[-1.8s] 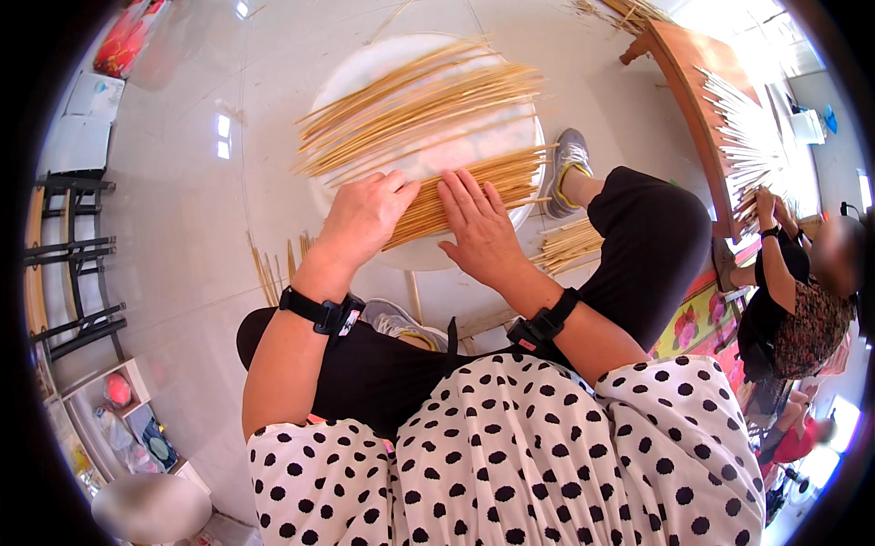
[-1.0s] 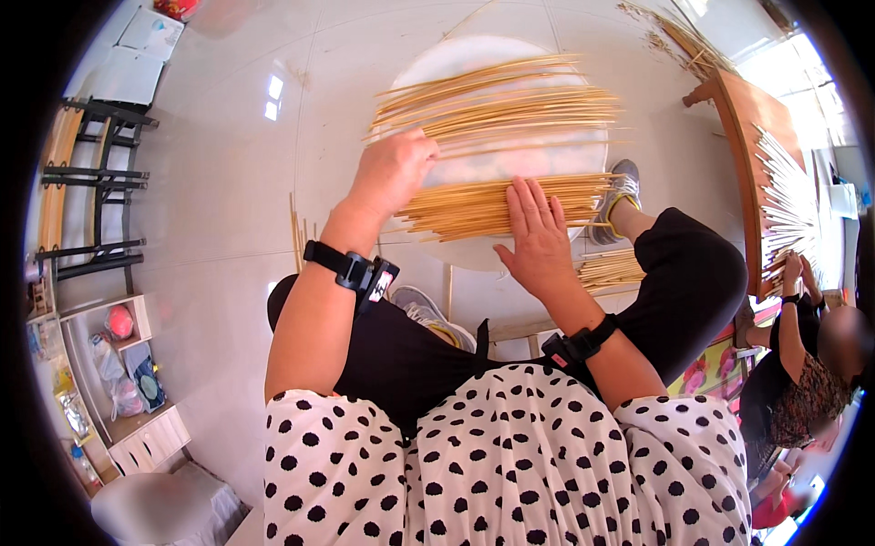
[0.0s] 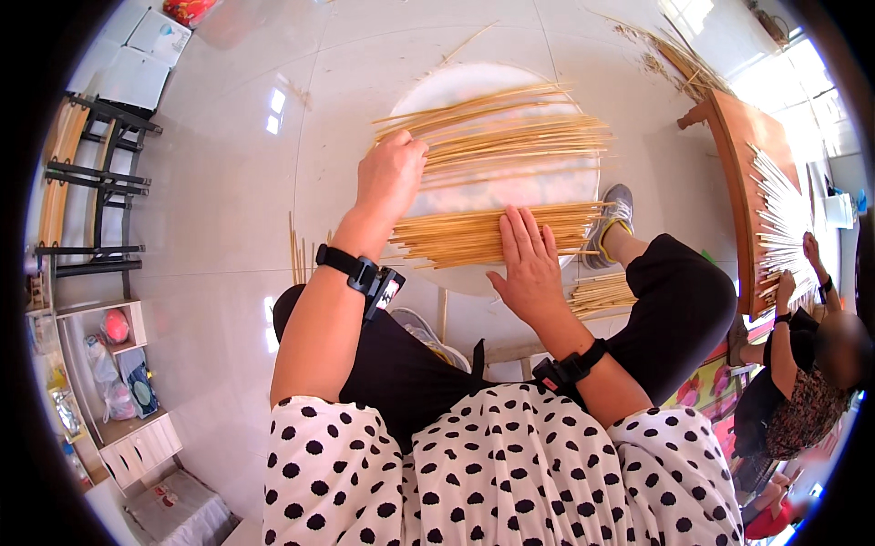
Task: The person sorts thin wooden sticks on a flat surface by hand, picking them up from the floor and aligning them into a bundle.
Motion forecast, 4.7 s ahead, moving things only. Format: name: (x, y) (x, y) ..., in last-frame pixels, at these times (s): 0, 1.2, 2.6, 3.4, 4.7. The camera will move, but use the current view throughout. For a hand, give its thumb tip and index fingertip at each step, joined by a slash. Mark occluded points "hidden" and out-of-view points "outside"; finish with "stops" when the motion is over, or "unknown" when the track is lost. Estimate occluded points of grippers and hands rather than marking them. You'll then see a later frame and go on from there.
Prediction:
thin wooden stick: (492, 154) (374, 169) hidden hidden hidden
thin wooden stick: hidden hidden (493, 167) (523, 202) hidden
left hand: (419, 161)/(421, 155) (471, 179)/(473, 175) (420, 185)/(418, 184) (437, 205)/(454, 204) (446, 209)/(447, 208)

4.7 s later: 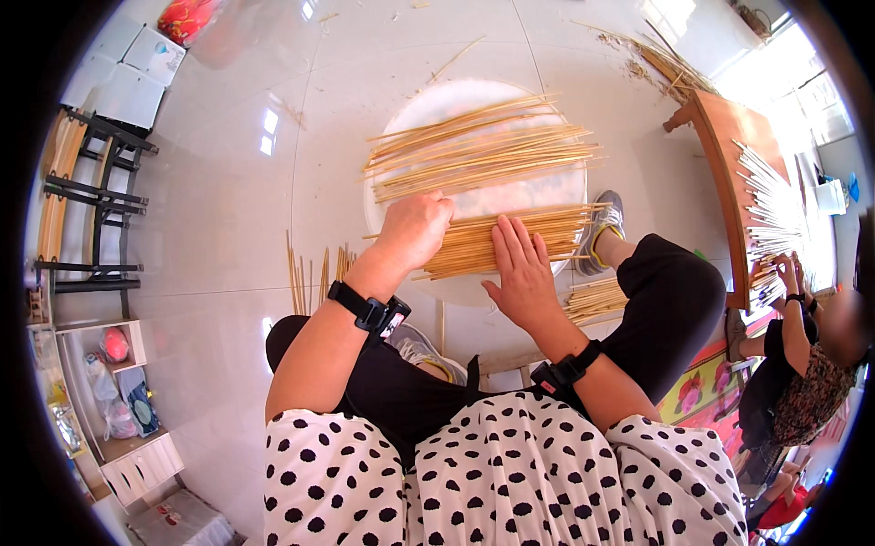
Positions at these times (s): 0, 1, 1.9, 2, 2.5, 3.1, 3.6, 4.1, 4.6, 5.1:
thin wooden stick: hidden hidden hidden hidden hidden (478, 140) (477, 124) (479, 131) (502, 208) hidden
left hand: (441, 222)/(441, 221) (394, 120)/(394, 118) (380, 169)/(379, 164) (392, 167)/(393, 160) (401, 168)/(399, 162) (395, 168)/(393, 165) (382, 163)/(379, 161) (390, 167)/(384, 165) (423, 216)/(417, 214) (430, 155)/(426, 157)
right hand: (488, 284)/(497, 227) (486, 289)/(493, 235) (489, 282)/(497, 226) (490, 283)/(498, 227) (485, 286)/(496, 229) (484, 286)/(493, 231) (484, 284)/(493, 228) (486, 285)/(495, 227) (489, 281)/(497, 224) (510, 270)/(513, 215)

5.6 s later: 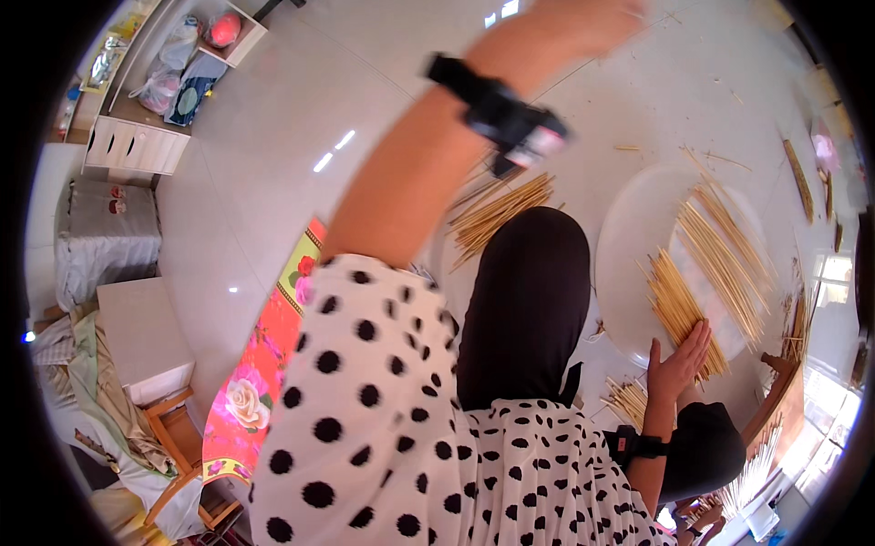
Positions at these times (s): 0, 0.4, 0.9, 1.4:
left hand: (614, 26)/(611, 22) (403, 203)/(403, 201) (430, 211)/(429, 209) (424, 209)/(424, 210)

